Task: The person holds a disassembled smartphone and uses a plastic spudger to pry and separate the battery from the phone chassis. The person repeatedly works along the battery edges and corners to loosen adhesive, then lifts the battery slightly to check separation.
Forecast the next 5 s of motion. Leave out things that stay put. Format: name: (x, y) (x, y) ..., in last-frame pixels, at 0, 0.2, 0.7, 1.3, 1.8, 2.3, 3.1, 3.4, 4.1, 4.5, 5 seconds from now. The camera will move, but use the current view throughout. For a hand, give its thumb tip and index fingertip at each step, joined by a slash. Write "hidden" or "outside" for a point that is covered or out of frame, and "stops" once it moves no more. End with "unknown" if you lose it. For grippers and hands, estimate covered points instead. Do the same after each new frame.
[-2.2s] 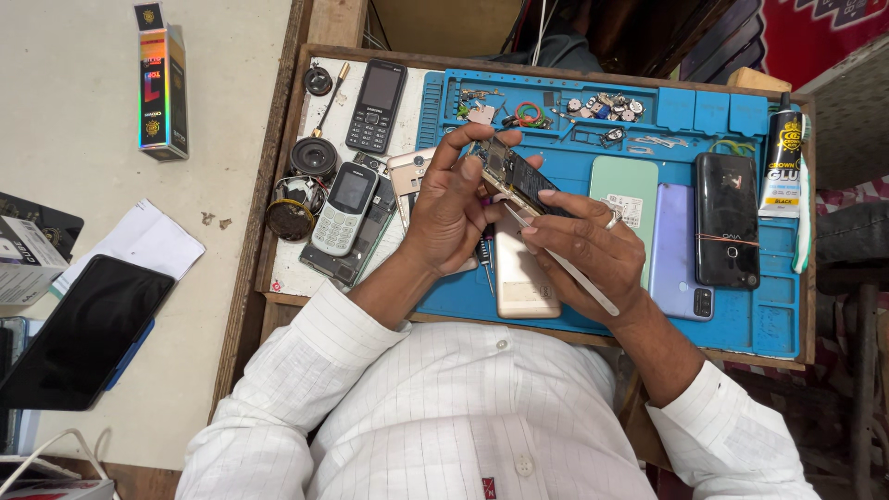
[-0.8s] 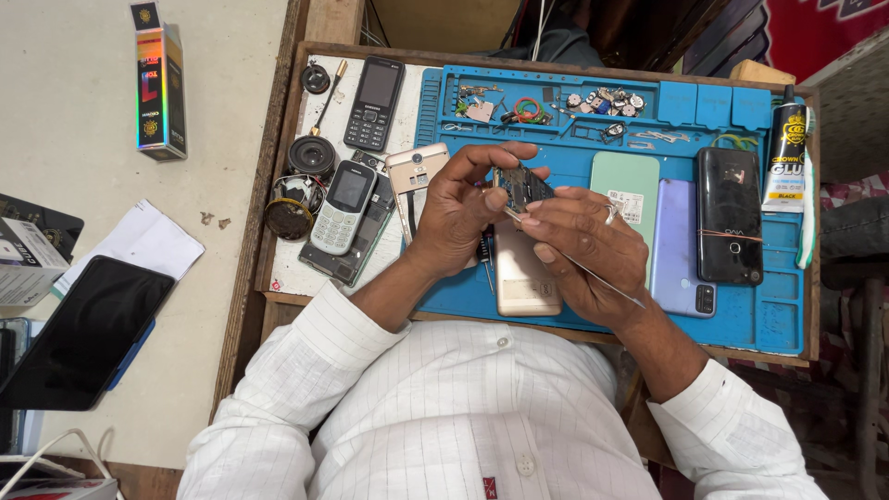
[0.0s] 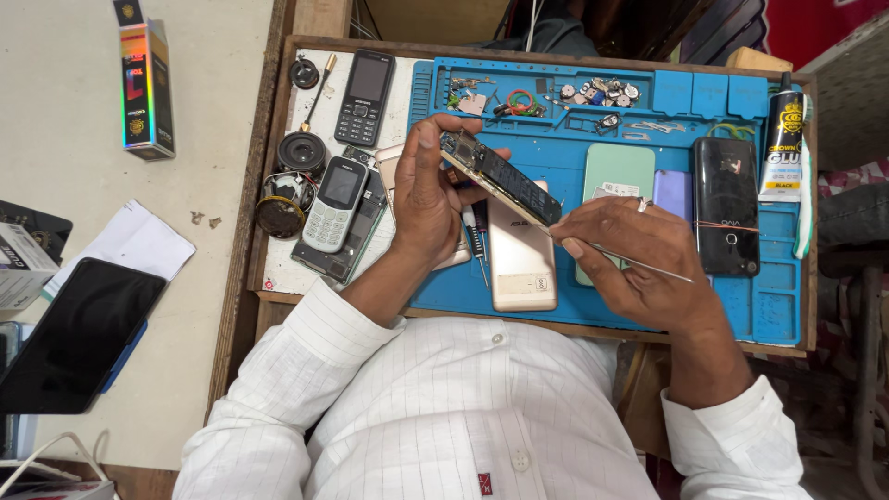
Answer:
opened smartphone with exposed battery: (501, 181) (499, 183) (466, 207) (476, 196) (509, 165) (524, 191) (523, 186) (524, 187) (527, 186) (538, 176) (526, 184)
thin flat spudger: (624, 257) (630, 261) (610, 248) (558, 253) (584, 232) (578, 235) (596, 232) (597, 231) (599, 231) (603, 225) (595, 229)
left hand: (422, 132)/(461, 131) (420, 131)/(460, 128) (405, 127)/(459, 131) (412, 129)/(485, 117) (506, 184)/(513, 160) (519, 212)/(526, 185) (497, 180)/(525, 179) (497, 179)/(526, 180) (484, 168)/(520, 184) (485, 163)/(512, 175) (491, 168)/(494, 190)
right hand: (565, 243)/(560, 236) (582, 255)/(574, 245) (567, 243)/(556, 233) (516, 248)/(512, 265) (544, 217)/(533, 222) (540, 223)/(535, 229) (557, 201)/(546, 230) (562, 201)/(544, 226) (564, 198)/(543, 221) (573, 194)/(551, 214) (560, 202)/(544, 222)

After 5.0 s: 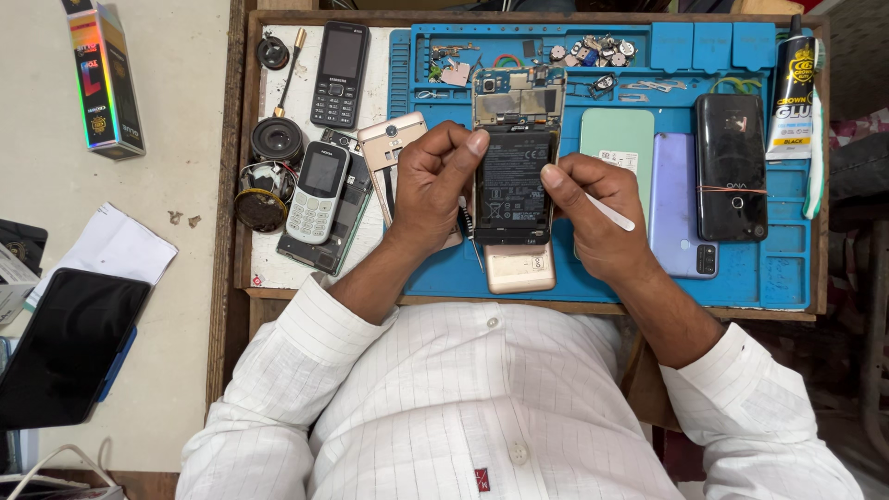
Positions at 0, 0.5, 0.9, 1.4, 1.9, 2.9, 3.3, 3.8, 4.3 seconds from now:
opened smartphone with exposed battery: (515, 156) (521, 173) (505, 161) (499, 155) (530, 125) (518, 143) (515, 150) (468, 136) (403, 105)
thin flat spudger: (590, 199) (607, 199) (573, 197) (563, 200) (585, 178) (585, 183) (582, 185) (594, 169) (588, 165)
left hand: (478, 141)/(482, 165) (486, 154)/(490, 173) (464, 134)/(476, 158) (463, 132)/(470, 156) (477, 148)/(498, 128) (476, 144)/(490, 146) (474, 142)/(484, 153) (421, 115)/(449, 119) (346, 93)/(409, 68)
right hand: (552, 173)/(537, 195) (570, 155)/(529, 183) (537, 194)/(523, 198) (522, 222)/(511, 186) (547, 183)/(534, 160) (548, 186)/(535, 164) (550, 181)/(533, 170) (566, 173)/(552, 156) (573, 194)/(563, 142)

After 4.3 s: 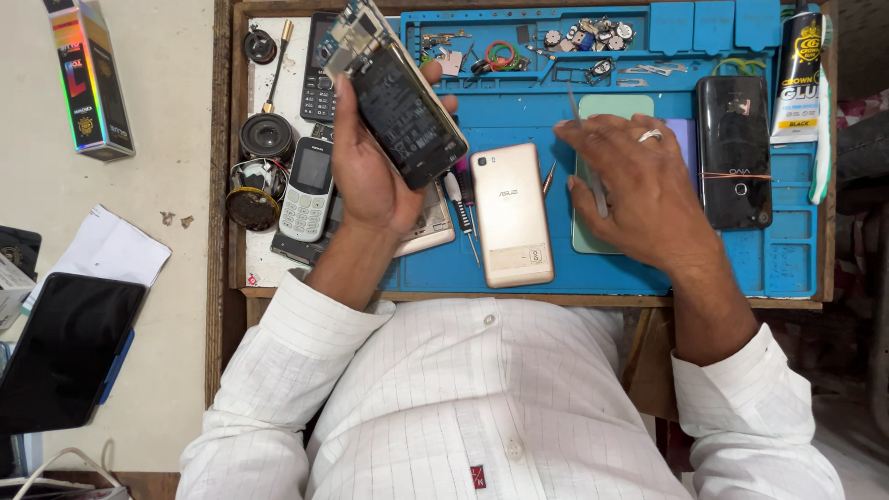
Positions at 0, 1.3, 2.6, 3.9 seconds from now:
opened smartphone with exposed battery: (394, 96) (400, 92) (473, 149) hidden
thin flat spudger: (586, 153) (555, 163) stops
rose-gold ASUS back cover: (511, 215) (511, 206) (503, 137) (454, 162)
left hand: (336, 84)/(399, 56) (323, 81)/(412, 48) (472, 194)/(496, 94) (543, 205)/(504, 90)
right hand: (572, 182)/(560, 129) (537, 261)/(512, 193) (547, 221)/(570, 131) (501, 243)/(516, 158)

